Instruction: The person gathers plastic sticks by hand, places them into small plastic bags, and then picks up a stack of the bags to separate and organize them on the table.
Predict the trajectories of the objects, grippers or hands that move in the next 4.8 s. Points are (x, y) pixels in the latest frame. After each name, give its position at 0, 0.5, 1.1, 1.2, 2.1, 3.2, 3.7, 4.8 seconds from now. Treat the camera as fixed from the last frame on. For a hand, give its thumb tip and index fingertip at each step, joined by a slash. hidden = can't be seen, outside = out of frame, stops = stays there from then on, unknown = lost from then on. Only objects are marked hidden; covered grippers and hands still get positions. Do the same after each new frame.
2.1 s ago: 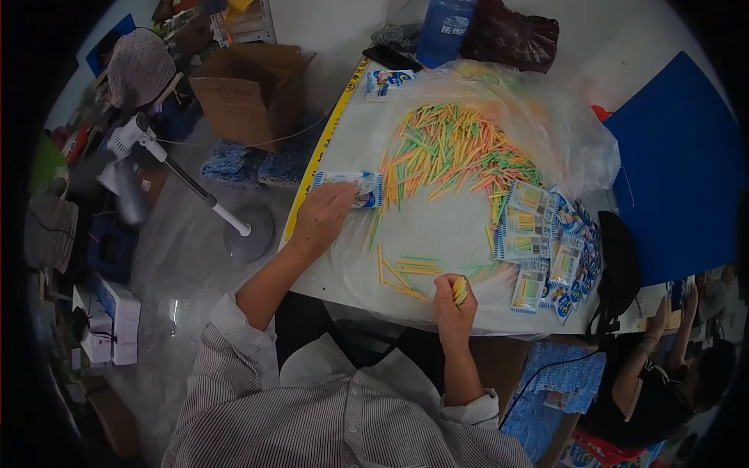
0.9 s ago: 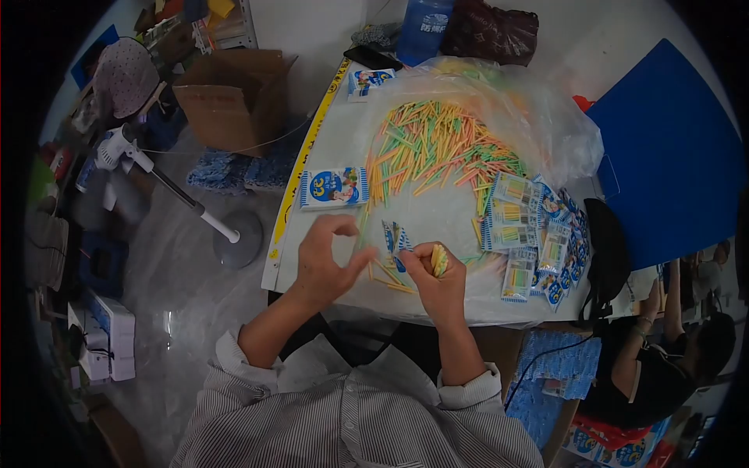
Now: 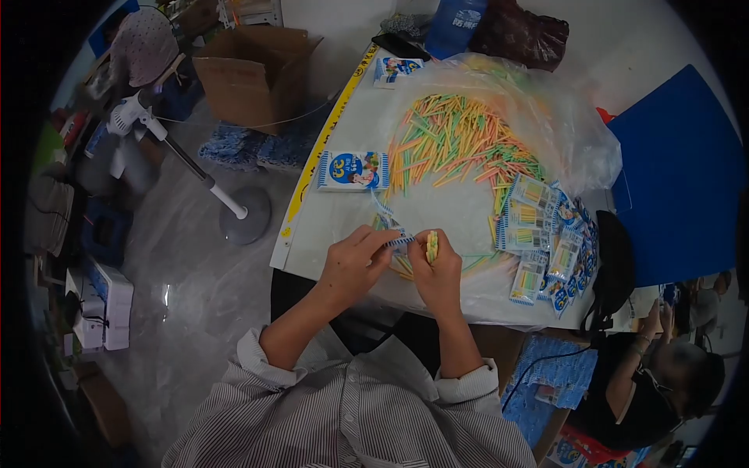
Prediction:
blue and white printed plastic bag: (392, 229) (393, 230) (409, 243) (398, 235) (421, 265) (442, 262) (485, 253) hidden
bundle of colored plastic sticks: (432, 246) (409, 252) (413, 243) (400, 232) hidden hidden hidden hidden
left hand: (386, 252)/(396, 231) (388, 240)/(392, 225) (398, 244)/(397, 233) (383, 235)/(383, 226) (408, 283)/(410, 259) (433, 275)/(436, 260) (393, 239)/(397, 228) (382, 270)/(382, 263)
right hand: (414, 242)/(419, 241) (400, 263)/(422, 234) (408, 259)/(424, 205) (404, 259)/(423, 210) (435, 262)/(441, 242) (445, 255)/(446, 247) (510, 254)/(514, 244) (434, 260)/(431, 246)

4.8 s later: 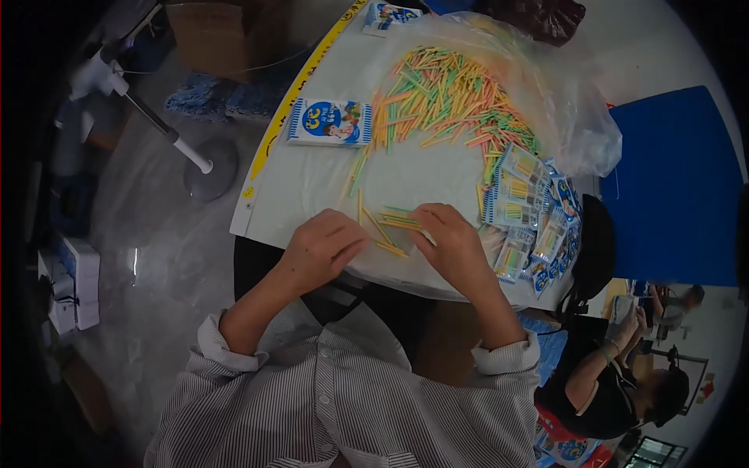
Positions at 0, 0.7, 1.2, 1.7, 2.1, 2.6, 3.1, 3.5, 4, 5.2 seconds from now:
bundle of colored plastic sticks: (399, 219) (401, 218) (381, 209) (391, 219) (390, 220) (381, 212) (367, 214) (393, 253) (387, 259) (316, 224)
left hand: (358, 241)/(359, 233) (369, 245)/(369, 238) (390, 213)/(398, 206) (397, 211)/(407, 211) (396, 211)/(407, 214) (380, 196)/(393, 196) (376, 205)/(385, 200) (403, 252)/(414, 257) (395, 261)/(408, 263) (326, 216)/(343, 213)
right hand: (418, 232)/(417, 216) (409, 226)/(417, 219) (398, 225)/(397, 210) (473, 223)/(476, 219) (479, 201)/(485, 202) (419, 223)/(420, 212) (467, 249)/(469, 242) (448, 255)/(450, 246) (435, 248)/(440, 242) (372, 214)/(374, 210)

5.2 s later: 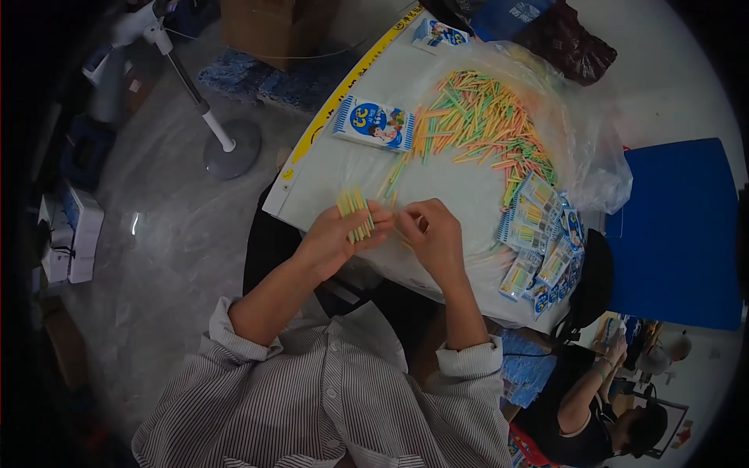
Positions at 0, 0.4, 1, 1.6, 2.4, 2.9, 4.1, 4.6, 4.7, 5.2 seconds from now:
bundle of colored plastic sticks: (355, 215) (338, 218) (392, 235) (371, 236) (390, 178) (373, 208) (384, 203) (398, 218) (399, 218) (393, 207)
left hand: (366, 210)/(380, 210) (345, 210)/(359, 208) (399, 229)/(410, 226) (381, 231)/(393, 228) (406, 174)/(415, 172) (384, 200)/(396, 206) (392, 190)/(403, 194) (408, 226)/(416, 232) (410, 227)/(418, 232) (401, 216)/(406, 229)
right hand: (406, 215)/(408, 212) (406, 219)/(412, 222) (433, 242)/(438, 241) (430, 248)/(436, 246) (430, 213)/(423, 193) (416, 236)/(425, 230) (450, 211)/(443, 189) (425, 210)/(416, 202) (415, 215)/(414, 206) (416, 206)/(416, 197)

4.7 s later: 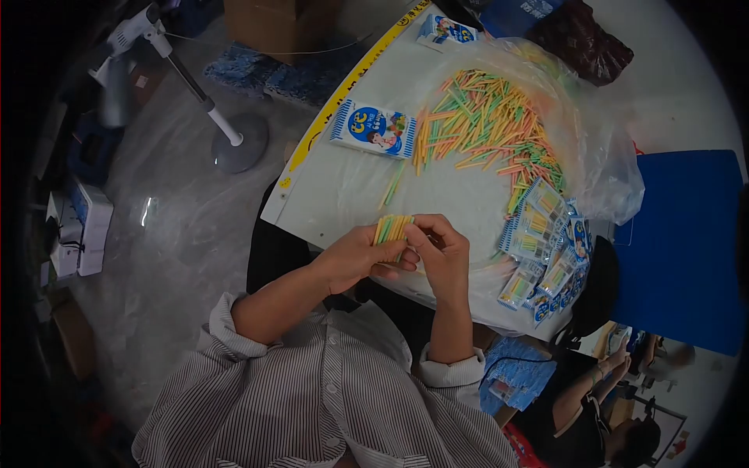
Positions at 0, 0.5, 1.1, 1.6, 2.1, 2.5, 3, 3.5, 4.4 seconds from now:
bundle of colored plastic sticks: (393, 232) (386, 222) (392, 224) (392, 228) (395, 231) (399, 236) (398, 240) (397, 244) (383, 247)
left hand: (403, 241)/(413, 245) (395, 230)/(401, 243) (395, 230)/(399, 243) (395, 235)/(395, 249) (397, 239)/(399, 252) (399, 244)/(401, 259) (395, 250)/(404, 261) (396, 252)/(404, 267) (391, 267)/(393, 273)
right hand: (410, 229)/(410, 219) (409, 222)/(410, 212) (415, 219)/(415, 214) (406, 222)/(402, 219) (405, 225)/(402, 216) (400, 231)/(397, 222) (392, 232)/(389, 230) (389, 235)/(386, 232) (394, 244)/(373, 221)

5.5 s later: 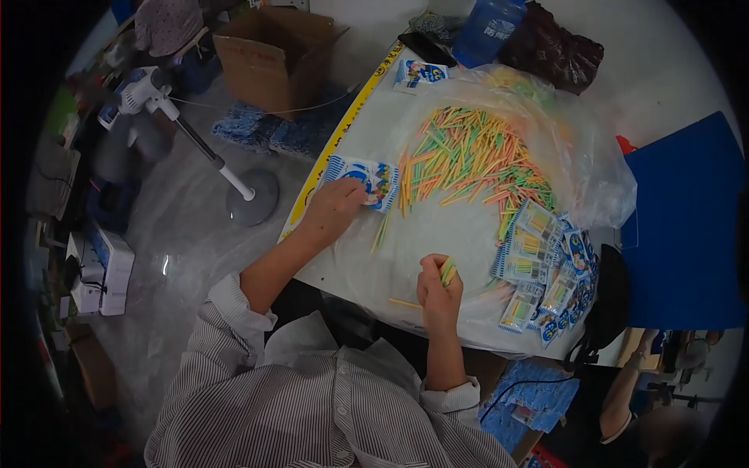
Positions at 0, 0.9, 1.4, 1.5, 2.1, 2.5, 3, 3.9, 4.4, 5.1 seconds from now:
blue and white printed plastic bag: (363, 184) (405, 247) (402, 244) (393, 246) (397, 226) (406, 242) (423, 269) (426, 249) (421, 247) (438, 261)
bundle of colored plastic sticks: (447, 271) (454, 274) (419, 287) (421, 278) (430, 268) (426, 260) (424, 256) (419, 248) (418, 244) hidden
left hand: (362, 205)/(365, 190) (383, 231)/(380, 220) (379, 262)/(375, 232) (384, 263)/(390, 241) (390, 242)/(393, 229) (408, 259)/(409, 249) (416, 274)/(418, 265) (401, 247)/(399, 248) (405, 244)/(400, 244) (397, 240)/(394, 224)
right hand: (429, 260)/(425, 264) (423, 262)/(424, 263) (394, 276)/(403, 275) (406, 268)/(416, 266) (414, 266)/(431, 252) (417, 271)/(439, 257) (421, 292)/(442, 266) (435, 252)/(438, 242) (431, 257)/(431, 250) (451, 270)/(460, 262)

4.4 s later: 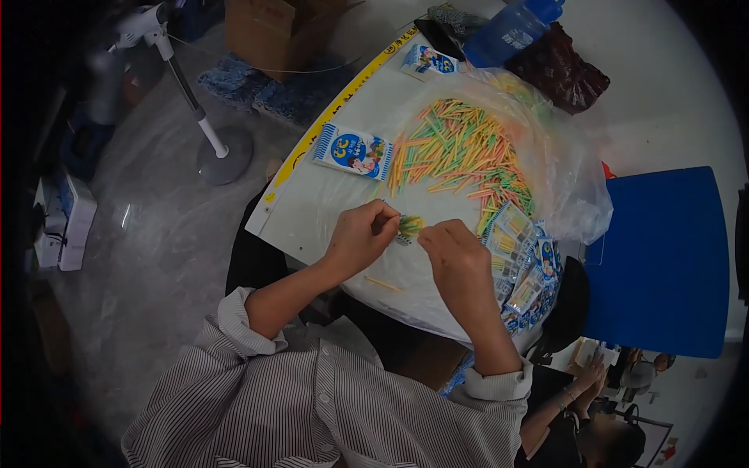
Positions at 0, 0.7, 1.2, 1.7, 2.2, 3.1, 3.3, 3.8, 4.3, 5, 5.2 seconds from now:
blue and white printed plastic bag: (406, 229) (419, 245) (402, 267) (539, 251) stops
pile of loose colored plastic sticks: (462, 146) (462, 146) (462, 146) (462, 146) (462, 146) (462, 146) (462, 146) (471, 153) (471, 159) (474, 167) (475, 168)
left hand: (396, 223)/(391, 223) (394, 218)/(393, 202) (399, 281)/(403, 268) (370, 240)/(369, 236) (366, 256)/(370, 250) (332, 213)/(334, 197) (330, 209)/(334, 193) (326, 212)/(338, 199) stops
right hand: (428, 240)/(429, 234) (443, 256)/(453, 249) (438, 275)/(445, 259) (568, 258)/(572, 258) (391, 268)/(395, 263) (411, 190)/(412, 177) (368, 217)/(366, 204) (463, 165)/(466, 154) (468, 135)/(473, 123) (466, 121)/(459, 108) (492, 129)/(485, 114)

